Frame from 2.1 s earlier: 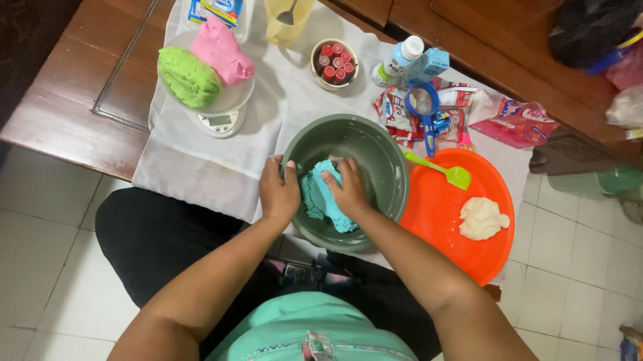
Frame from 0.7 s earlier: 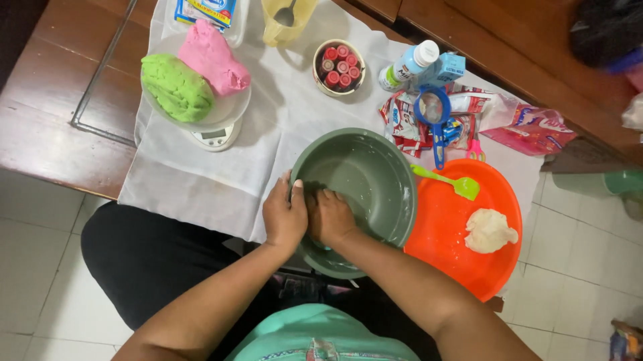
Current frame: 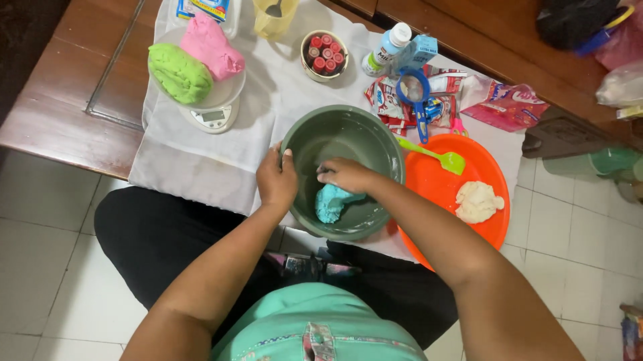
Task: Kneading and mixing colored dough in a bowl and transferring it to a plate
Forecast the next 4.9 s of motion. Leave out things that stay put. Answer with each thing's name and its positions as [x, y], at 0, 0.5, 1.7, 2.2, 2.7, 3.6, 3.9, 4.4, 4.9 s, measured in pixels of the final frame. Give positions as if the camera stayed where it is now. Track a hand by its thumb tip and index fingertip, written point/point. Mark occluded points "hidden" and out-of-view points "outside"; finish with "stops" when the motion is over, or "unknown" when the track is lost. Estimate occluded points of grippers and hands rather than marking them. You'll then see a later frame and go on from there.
gray-green mixing bowl: [343, 172] [341, 162] [343, 161] [343, 169] [345, 163] stops
light blue dough: [333, 201] [342, 177] [317, 200] [325, 197] [318, 201] [344, 180] [337, 184] [322, 191] [321, 200]
left hand: [289, 153]/[286, 142] [292, 141]/[287, 132] [291, 144]/[285, 134] [293, 147]/[290, 138] [295, 142]/[290, 132] [294, 138]/[290, 129] stops
right hand: [317, 177]/[322, 174] [292, 188]/[307, 186] [289, 158]/[296, 154] [324, 178]/[317, 175] [289, 173]/[304, 169] [298, 186]/[305, 184] [297, 177]/[311, 177] [315, 166]/[309, 151] [293, 164]/[295, 156]

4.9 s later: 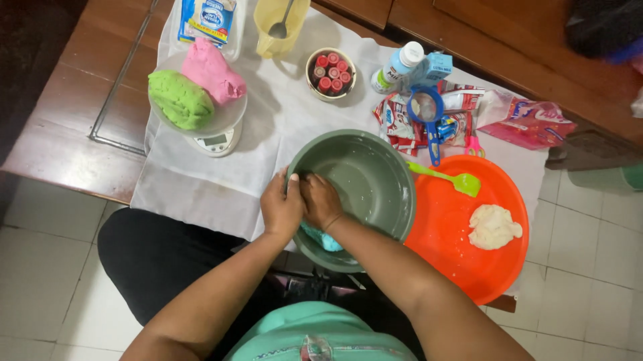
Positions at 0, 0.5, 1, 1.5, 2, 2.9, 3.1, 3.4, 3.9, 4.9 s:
gray-green mixing bowl: [351, 201] [349, 207] [350, 198] [350, 207] [351, 199] [339, 206] [340, 203] [338, 207] [341, 206] [346, 209]
light blue dough: [325, 236] [326, 238] [325, 236] [336, 238] [339, 220] [323, 194] [333, 184] [341, 207] [323, 221] [323, 225]
left hand: [297, 177]/[293, 167] [297, 183]/[292, 172] [298, 176]/[293, 165] [297, 181]/[292, 171] [299, 175]/[294, 163] [302, 164]/[302, 146] [299, 159]/[300, 143] [296, 165]/[295, 153] [296, 169]/[296, 147] [298, 175]/[302, 150]
right hand: [295, 198]/[297, 189] [325, 223]/[322, 216] [294, 211]/[308, 200] [319, 220]/[325, 209] [303, 219]/[314, 216] [296, 188]/[313, 184] [318, 168]/[323, 168] [347, 183]/[349, 192] [321, 212]/[334, 202] [332, 190]/[329, 177]

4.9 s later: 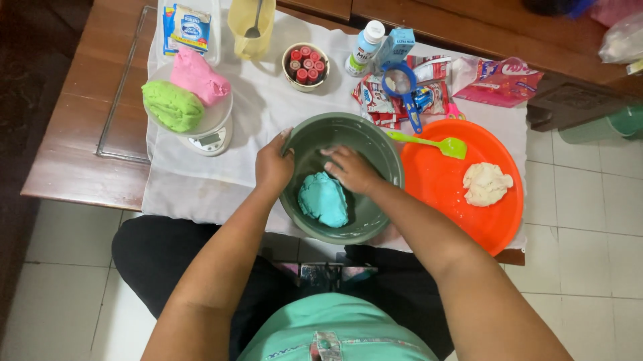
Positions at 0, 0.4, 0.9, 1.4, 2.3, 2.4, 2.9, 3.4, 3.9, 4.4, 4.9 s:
light blue dough: [323, 199] [323, 192] [323, 185] [318, 186] [310, 187] [310, 188] [311, 190] [302, 182] [313, 167] [330, 180] [349, 195]
left hand: [290, 153]/[291, 129] [294, 147]/[293, 123] [287, 150]/[283, 145] [288, 150]/[283, 144] [288, 155]/[284, 151] [291, 154]/[286, 151] [288, 154]/[284, 149] [286, 152]/[281, 147] [285, 152]/[276, 134] [285, 156]/[280, 135] [288, 155]/[282, 133]
right hand: [325, 163]/[322, 153] [287, 180]/[291, 175] [320, 140]/[317, 162] [304, 197]/[307, 190] [313, 181]/[307, 167] [298, 181]/[295, 166] [295, 161]/[296, 164] [310, 199]/[315, 191] [318, 154]/[316, 156] [300, 204]/[300, 194] [343, 148]/[338, 145]

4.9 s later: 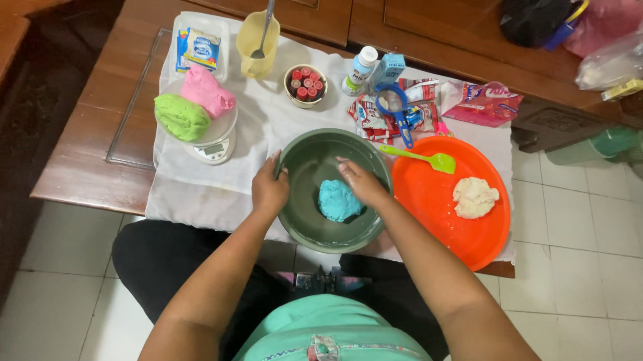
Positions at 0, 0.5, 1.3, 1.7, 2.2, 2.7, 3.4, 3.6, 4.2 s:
left hand: [286, 172]/[280, 150] [284, 172]/[274, 151] [286, 175]/[272, 149] [286, 175]/[273, 148] [361, 168]/[323, 163] [360, 170]/[311, 168] [365, 176]/[326, 158] [359, 178]/[332, 158] [333, 173]/[328, 155]
right hand: [339, 166]/[334, 162] [347, 167]/[346, 165] [347, 171]/[344, 171] [346, 161]/[343, 178] [393, 152]/[341, 133] [384, 155]/[336, 132] [398, 155]/[351, 131] [401, 148]/[359, 120] [324, 200]/[325, 167]

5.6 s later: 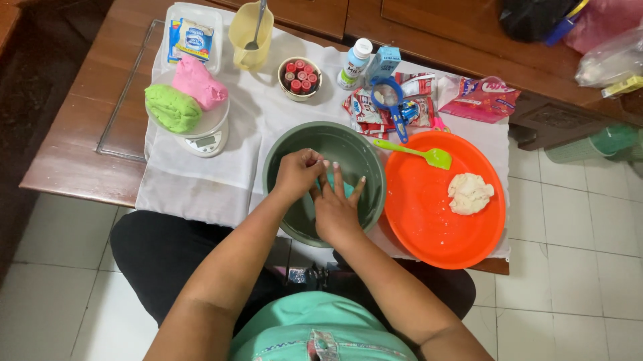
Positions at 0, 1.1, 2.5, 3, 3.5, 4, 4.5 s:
left hand: [323, 167]/[323, 166] [311, 149]/[315, 159] [341, 177]/[339, 167] [338, 176]/[333, 175] [312, 143]/[321, 154] [343, 173]/[337, 166] [327, 156]/[329, 150]
right hand: [323, 219]/[314, 181] [313, 229]/[309, 181] [311, 210]/[305, 199] [314, 214]/[305, 201] [397, 142]/[352, 129] [398, 146]/[347, 124] [381, 151]/[333, 133]

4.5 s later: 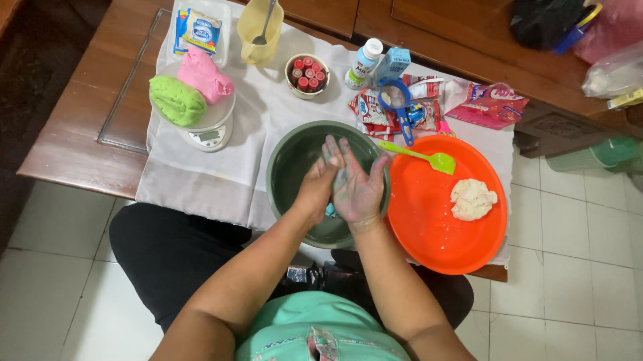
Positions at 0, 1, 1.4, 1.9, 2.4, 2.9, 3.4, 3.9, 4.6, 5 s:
left hand: [334, 159]/[336, 153] [318, 149]/[322, 170] [330, 156]/[322, 165] [331, 158]/[329, 175] [329, 166]/[326, 158] [334, 164]/[333, 175] [338, 169]/[335, 172] [312, 155]/[327, 154] [314, 146]/[320, 152] [304, 147]/[310, 144]
right hand: [391, 158]/[342, 137] [359, 176]/[321, 156] [349, 173]/[317, 160] [359, 175]/[318, 161] [377, 171]/[329, 154] [378, 164]/[337, 144] [383, 166]/[343, 146] [326, 166]/[334, 143] [322, 180]/[329, 144] [321, 183]/[339, 140]

